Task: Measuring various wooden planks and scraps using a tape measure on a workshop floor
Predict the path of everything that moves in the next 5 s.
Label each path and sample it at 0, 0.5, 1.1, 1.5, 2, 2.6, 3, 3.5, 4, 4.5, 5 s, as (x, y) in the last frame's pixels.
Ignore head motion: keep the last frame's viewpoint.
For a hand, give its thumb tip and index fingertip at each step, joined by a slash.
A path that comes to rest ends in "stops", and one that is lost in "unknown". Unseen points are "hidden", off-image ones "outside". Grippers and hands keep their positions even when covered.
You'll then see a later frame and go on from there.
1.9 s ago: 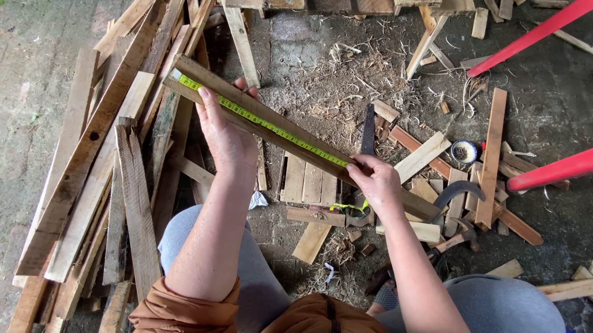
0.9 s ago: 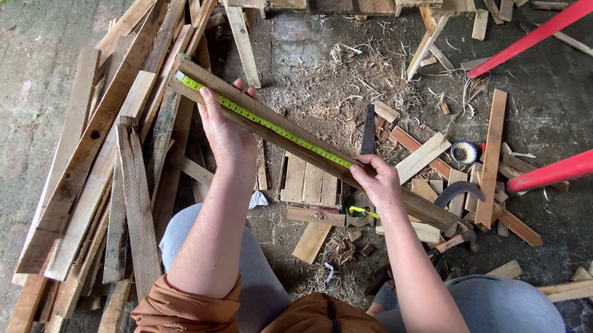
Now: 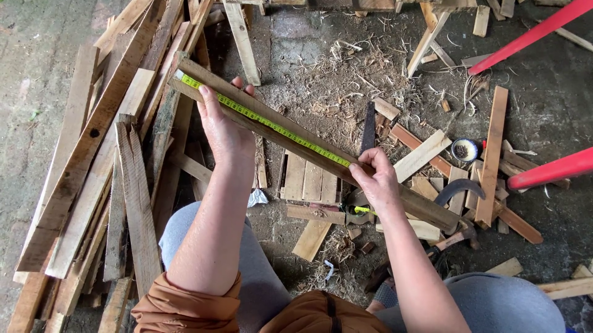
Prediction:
long brown wooden plank: (317, 147) (314, 147) (314, 146) (314, 145) (311, 146) (308, 145) (310, 146) (308, 147) (310, 150) (346, 126) (342, 135)
yellow measuring tape: (308, 145) (307, 147) (307, 147) (307, 146) (307, 147) (307, 146) (307, 144) (307, 148) (309, 150) (345, 118) (348, 143)
left hand: (201, 87)/(205, 81) (205, 88)/(209, 80) (197, 90)/(201, 81) (199, 88)/(203, 79) (198, 87)/(202, 78) (200, 87)/(206, 77) (199, 86)/(205, 77) (206, 87)/(210, 76) (202, 88)/(205, 77) (324, 140)/(313, 120) (351, 165)/(347, 160)
right hand: (351, 166)/(359, 158) (339, 168)/(351, 164) (345, 170)/(352, 169) (343, 170)/(352, 169) (346, 172)/(350, 172) (351, 169)/(351, 166) (353, 167)/(357, 160) (349, 171)/(349, 161) (351, 171)/(349, 164) (359, 157)/(358, 153) (354, 160)/(357, 155)

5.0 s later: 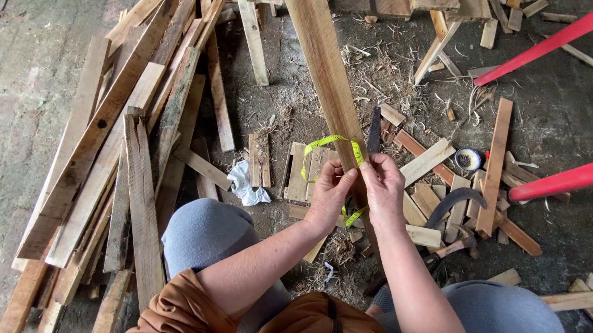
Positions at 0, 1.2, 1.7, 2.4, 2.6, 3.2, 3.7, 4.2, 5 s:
long brown wooden plank: (348, 139) (333, 145) (328, 140) (325, 140) (328, 140) (330, 146) (334, 146) stops
yellow measuring tape: (354, 146) (343, 140) (329, 161) (340, 155) (380, 177) (365, 211) (362, 272) (369, 266) (365, 263)
left hand: (355, 168)/(352, 163) (339, 159)/(336, 159) (340, 164)/(337, 163) (336, 166)/(333, 165) (338, 169)/(336, 167) (339, 178)/(338, 172) (343, 181)/(342, 177) (348, 181)/(345, 179) (350, 183)/(347, 180)
right hand: (359, 163)/(362, 159) (348, 169)/(355, 171) (338, 146)/(352, 133) (355, 154)/(353, 153) (380, 187)/(373, 184) (371, 217)/(376, 200) (355, 206)/(353, 184) (362, 189)/(361, 184) (357, 183)/(356, 187)

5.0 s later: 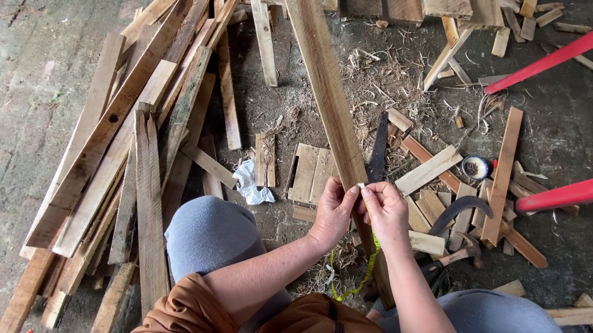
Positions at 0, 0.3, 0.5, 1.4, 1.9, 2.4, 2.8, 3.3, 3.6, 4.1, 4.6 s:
long brown wooden plank: (347, 153) (346, 153) (346, 153) (261, 107) (248, 109) (247, 108) (246, 106) (248, 107) (249, 107) (254, 108) (272, 111)
yellow measuring tape: (370, 270) (372, 269) (373, 269) (340, 160) (341, 160) (344, 159) (344, 158) (345, 157) (343, 158) (344, 158) (352, 151)
left hand: (358, 188)/(354, 186) (357, 188)/(353, 185) (357, 187)/(353, 185) (253, 97)/(245, 101) (233, 101)/(227, 104) (232, 99)/(225, 103) (234, 99)/(227, 106) (236, 101)/(229, 106) (237, 101)/(230, 106) (241, 103)/(234, 106) (262, 105)/(257, 101)
right hand: (364, 189)/(363, 193) (362, 190)/(361, 193) (362, 190)/(360, 193) (417, 215)/(412, 209) (430, 211)/(427, 204) (436, 212)/(430, 203) (437, 211)/(431, 204) (436, 209)/(428, 202) (427, 210)/(421, 206) (418, 206)/(412, 203) (421, 202)/(419, 197)

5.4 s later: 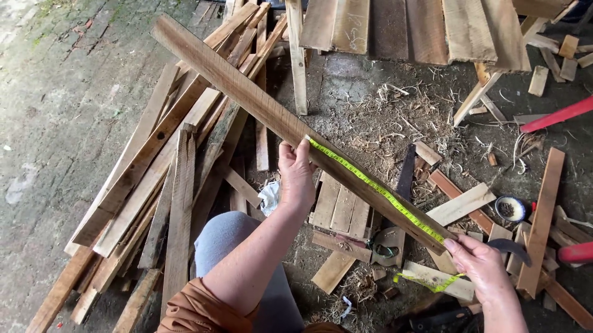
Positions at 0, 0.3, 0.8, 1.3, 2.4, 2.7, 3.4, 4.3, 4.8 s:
long brown wooden plank: (304, 141) (308, 142) (311, 143) (325, 153) (355, 182) (355, 182) (356, 185) (305, 147) (266, 137)
yellow measuring tape: (385, 193) (387, 195) (388, 193) (397, 199) (370, 199) (441, 283) (437, 276) (375, 204) (368, 202)
left hand: (304, 142)/(303, 141) (305, 143)/(305, 141) (309, 145)/(306, 140) (330, 158)/(323, 146) (363, 196)/(358, 185) (361, 194)/(358, 185) (361, 191)/(357, 184) (309, 150)/(301, 143) (266, 137)/(256, 132)
right hand: (450, 244)/(443, 238) (452, 246)/(447, 239) (456, 246)/(453, 237) (445, 230)/(461, 216) (370, 202)/(372, 206) (368, 202)/(371, 203) (372, 204)/(370, 198) (423, 241)/(415, 233) (452, 253)/(444, 248)

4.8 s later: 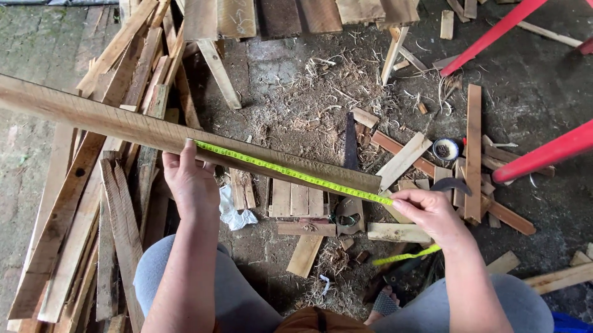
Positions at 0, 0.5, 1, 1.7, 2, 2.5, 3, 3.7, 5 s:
long brown wooden plank: (190, 142) (195, 144) (197, 144) (199, 142) (199, 142) (201, 144) (203, 144) (254, 150) (291, 171)
yellow measuring tape: (310, 179) (309, 178) (310, 178) (310, 178) (310, 177) (311, 176) (314, 176) (352, 190) (342, 259)
left hand: (188, 143)/(177, 140) (191, 145)/(180, 141) (195, 145)/(185, 143) (197, 145)/(187, 141) (197, 145)/(187, 141) (199, 145)/(188, 141) (202, 146)/(192, 142) (262, 155)/(252, 140) (301, 189)/(297, 173)
right hand: (398, 203)/(390, 201) (395, 201)/(387, 199) (392, 201)/(386, 200) (388, 204)/(385, 201) (389, 203)/(384, 200) (391, 200)/(386, 197) (391, 198)/(388, 196) (401, 200)/(404, 196) (326, 208)/(331, 207)

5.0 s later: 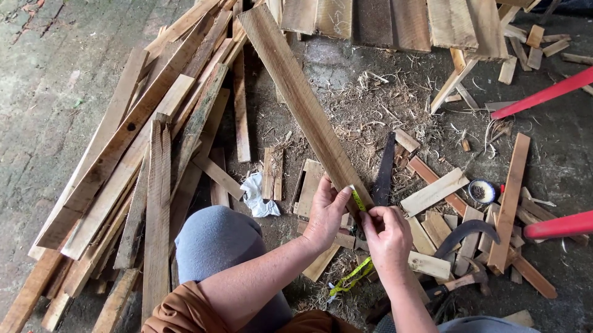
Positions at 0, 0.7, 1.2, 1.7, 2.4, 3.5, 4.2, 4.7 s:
long brown wooden plank: (341, 172) (349, 179) (345, 177) (351, 170) (366, 167) (351, 168) (247, 139) (246, 137)
yellow measuring tape: (359, 269) (406, 256) (359, 170) (366, 146) (380, 152) (316, 287) stops
left hand: (347, 190)/(346, 175) (353, 201)/(355, 189) (353, 211)/(357, 198) (352, 220)/(356, 205) (358, 228)/(358, 220) (350, 215)/(351, 206) (268, 166)/(263, 156) (270, 178)/(267, 166)
right hand: (364, 216)/(370, 215) (398, 224)/(397, 225) (344, 110)/(342, 103) (341, 53)/(347, 55) (377, 39)/(380, 23) (365, 131)/(361, 129) (328, 282)/(327, 280) (330, 284)/(328, 275)

